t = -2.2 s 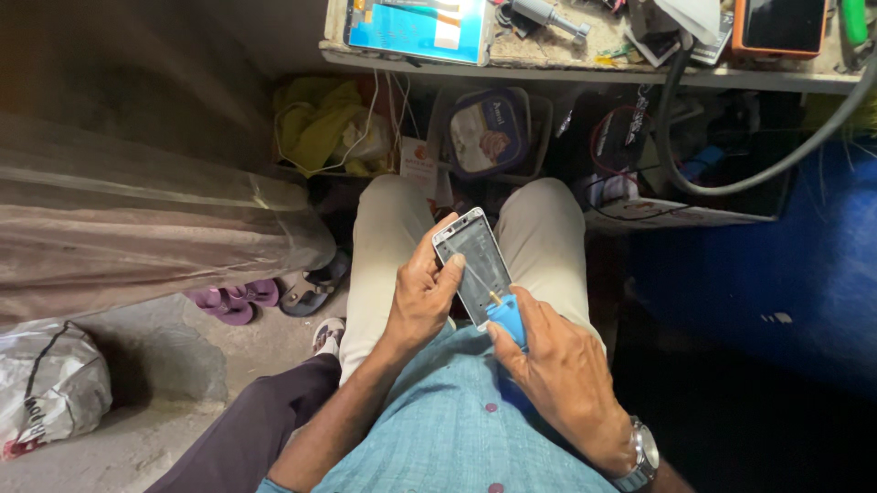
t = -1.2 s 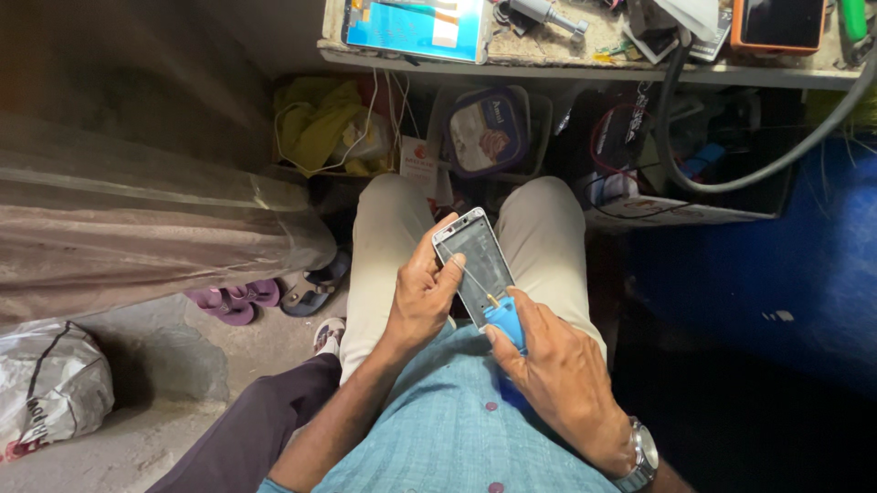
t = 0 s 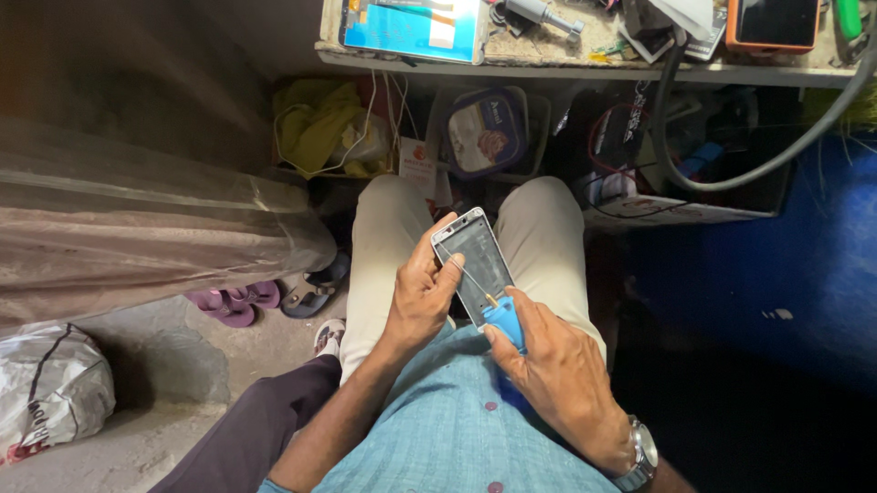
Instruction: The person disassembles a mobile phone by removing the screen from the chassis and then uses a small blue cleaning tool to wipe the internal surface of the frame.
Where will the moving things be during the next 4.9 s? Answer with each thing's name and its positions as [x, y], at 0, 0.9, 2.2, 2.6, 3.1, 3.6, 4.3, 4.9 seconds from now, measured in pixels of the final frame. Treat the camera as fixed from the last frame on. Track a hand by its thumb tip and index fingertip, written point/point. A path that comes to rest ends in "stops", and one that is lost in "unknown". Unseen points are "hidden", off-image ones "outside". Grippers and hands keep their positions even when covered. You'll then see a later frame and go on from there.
blue cleaning tool with thin metal rod: [503, 320] [504, 318] [522, 308] [521, 306] [514, 309] stops
right hand: [489, 334]/[511, 291] [492, 328]/[513, 287] [504, 319]/[533, 279] [503, 318]/[535, 280] [495, 325]/[528, 284] stops

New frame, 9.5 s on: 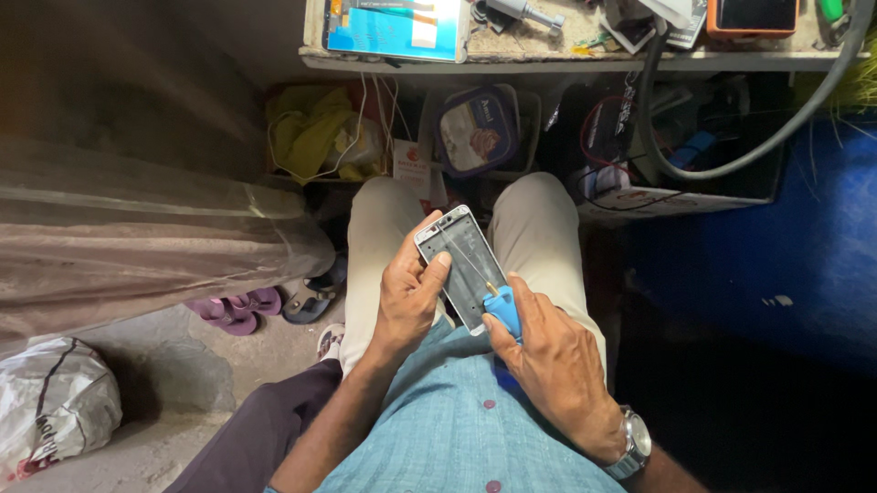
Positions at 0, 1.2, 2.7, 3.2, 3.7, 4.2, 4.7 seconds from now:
blue cleaning tool with thin metal rod: [503, 310] [504, 309] [510, 306] [511, 306] [508, 305] [513, 301] [519, 300]
right hand: [487, 322]/[514, 275] [490, 322]/[516, 278] [495, 319]/[526, 276] [494, 320]/[525, 275] [493, 320]/[524, 276] [497, 313]/[528, 270] [500, 314]/[536, 266]

